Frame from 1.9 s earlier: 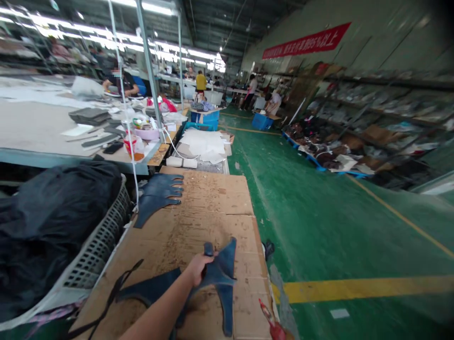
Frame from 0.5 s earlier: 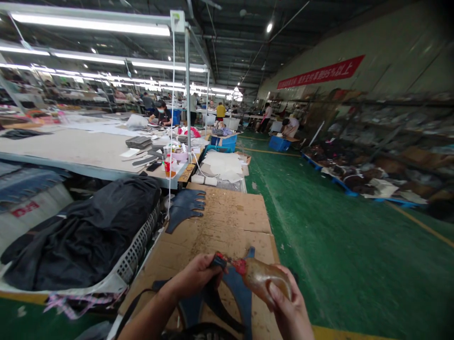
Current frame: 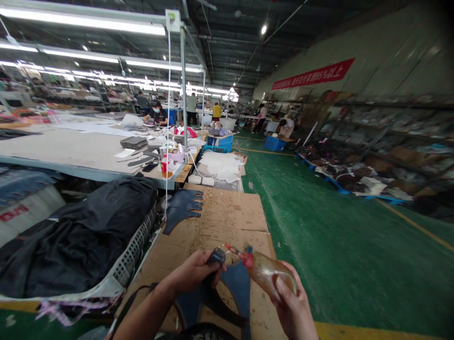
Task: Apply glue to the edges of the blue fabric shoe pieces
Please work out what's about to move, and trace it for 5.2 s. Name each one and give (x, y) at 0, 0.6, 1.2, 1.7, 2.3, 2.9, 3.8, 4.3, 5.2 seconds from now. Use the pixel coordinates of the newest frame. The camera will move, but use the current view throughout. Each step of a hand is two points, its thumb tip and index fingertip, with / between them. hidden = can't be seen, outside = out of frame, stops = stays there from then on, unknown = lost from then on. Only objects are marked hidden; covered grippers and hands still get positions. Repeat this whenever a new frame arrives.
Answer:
glue squeeze bottle with red nozzle: (270, 274) (275, 267) (263, 272) (259, 265) (254, 268) (252, 276) (235, 266) (229, 240) (237, 239)
blue fabric shoe piece: (210, 286) (197, 263) (195, 256) (192, 258) (190, 263) (189, 264) (201, 228) (203, 233) (205, 242)
left hand: (223, 264)/(224, 273) (212, 260)/(220, 262) (204, 252)/(209, 251) (201, 257)/(206, 255) (201, 258)/(203, 261) (199, 259)/(202, 262) (204, 196)/(206, 195) unknown
right hand: (277, 279)/(278, 263) (285, 269)/(284, 256) (268, 272)/(267, 255) (264, 263)/(266, 251) (259, 266)/(261, 255) (259, 271)/(257, 257) (242, 258)/(232, 253) (237, 240)/(234, 238) (246, 239)/(240, 237)

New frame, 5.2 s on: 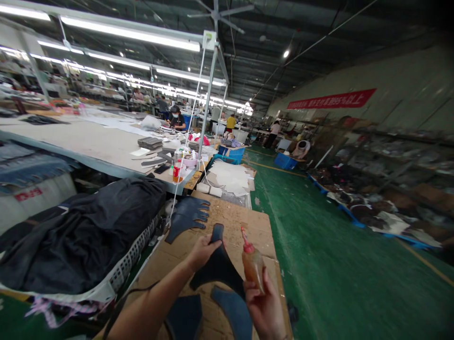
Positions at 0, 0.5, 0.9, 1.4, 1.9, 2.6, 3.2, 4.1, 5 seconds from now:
glue squeeze bottle with red nozzle: (253, 267) (263, 279) (263, 280) (263, 281) (258, 280) (263, 283) (278, 279) (268, 284) (256, 298)
blue fabric shoe piece: (218, 264) (212, 270) (212, 295) (213, 294) (211, 293) (208, 296) (213, 279) (200, 262) (201, 266)
left hand: (224, 242)/(226, 245) (222, 248)/(220, 258) (224, 253)/(220, 262) (225, 254)/(222, 262) (225, 253)/(222, 262) (222, 253)/(217, 263) (220, 261)/(228, 261) (203, 258)/(218, 255) (202, 264)/(215, 260)
right hand: (264, 271)/(256, 266) (268, 284)/(274, 272) unknown

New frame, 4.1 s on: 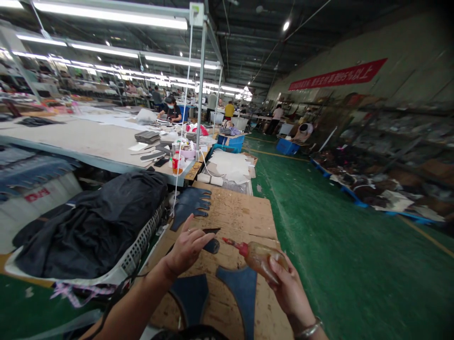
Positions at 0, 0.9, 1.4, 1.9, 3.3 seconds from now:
glue squeeze bottle with red nozzle: (264, 260) (253, 272) (246, 274) (228, 272) (189, 227)
blue fabric shoe piece: (199, 244) (200, 247) (195, 247) (185, 244) (183, 225)
left hand: (201, 240)/(215, 236) (201, 245)/(213, 241) (196, 245)/(209, 241) (190, 237)/(198, 236) (178, 218)/(180, 219)
right hand: (270, 261)/(270, 249) (259, 266)/(255, 257) (250, 269)/(246, 260) (233, 267)/(232, 262) (191, 221)/(193, 220)

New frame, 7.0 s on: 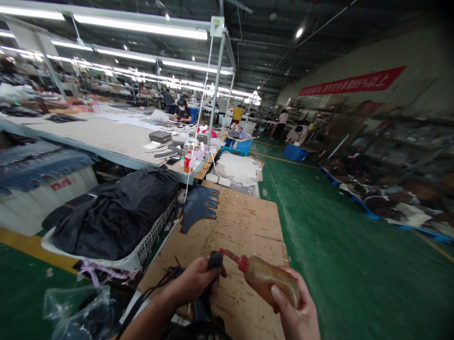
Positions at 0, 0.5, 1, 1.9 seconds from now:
glue squeeze bottle with red nozzle: (270, 281) (275, 275) (278, 282) (267, 290)
blue fabric shoe piece: (209, 291) (208, 286) (196, 255) (198, 267)
left hand: (227, 267)/(224, 277) (228, 266)/(227, 276) (207, 255)/(223, 244) (208, 259)/(222, 249)
right hand: (272, 287)/(279, 272) (280, 279)/(286, 267) (284, 285)/(283, 266) (277, 287)/(272, 271)

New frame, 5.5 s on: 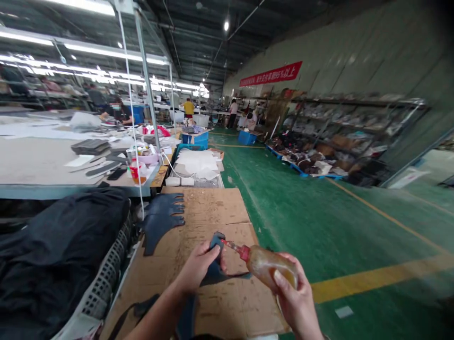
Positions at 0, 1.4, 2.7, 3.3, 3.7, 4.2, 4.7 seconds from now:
glue squeeze bottle with red nozzle: hidden hidden (253, 286) (242, 273) (227, 279) (218, 284) (218, 270)
blue fabric shoe piece: (214, 267) (205, 287) (187, 277) (178, 279) (173, 282) (172, 284) (169, 276)
left hand: (223, 245)/(225, 253) (217, 257)/(220, 265) (190, 273)/(205, 265) (176, 284)/(190, 268) (168, 285)/(183, 270) (161, 281)/(175, 269) (161, 269)/(171, 260)

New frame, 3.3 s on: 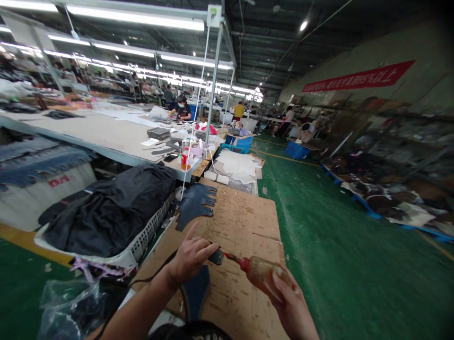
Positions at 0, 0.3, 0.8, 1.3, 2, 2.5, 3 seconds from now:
glue squeeze bottle with red nozzle: (268, 278) (252, 275) (241, 276) (242, 263) (216, 257) (217, 248) (203, 228)
blue fabric shoe piece: (203, 255) (198, 255) (196, 257) (194, 250) (227, 242) (227, 242) (193, 227)
left hand: (208, 254)/(222, 247) (201, 251)/(215, 246) (195, 247)/(207, 243) (196, 238)/(203, 235) (205, 215)/(212, 212) (182, 232)/(189, 240) (182, 220)/(181, 218)
right hand: (276, 276)/(274, 264) (258, 269)/(251, 262) (245, 266)/(242, 260) (247, 258)/(240, 255) (217, 256)/(220, 237) (219, 239)/(221, 229) (207, 222)/(206, 220)

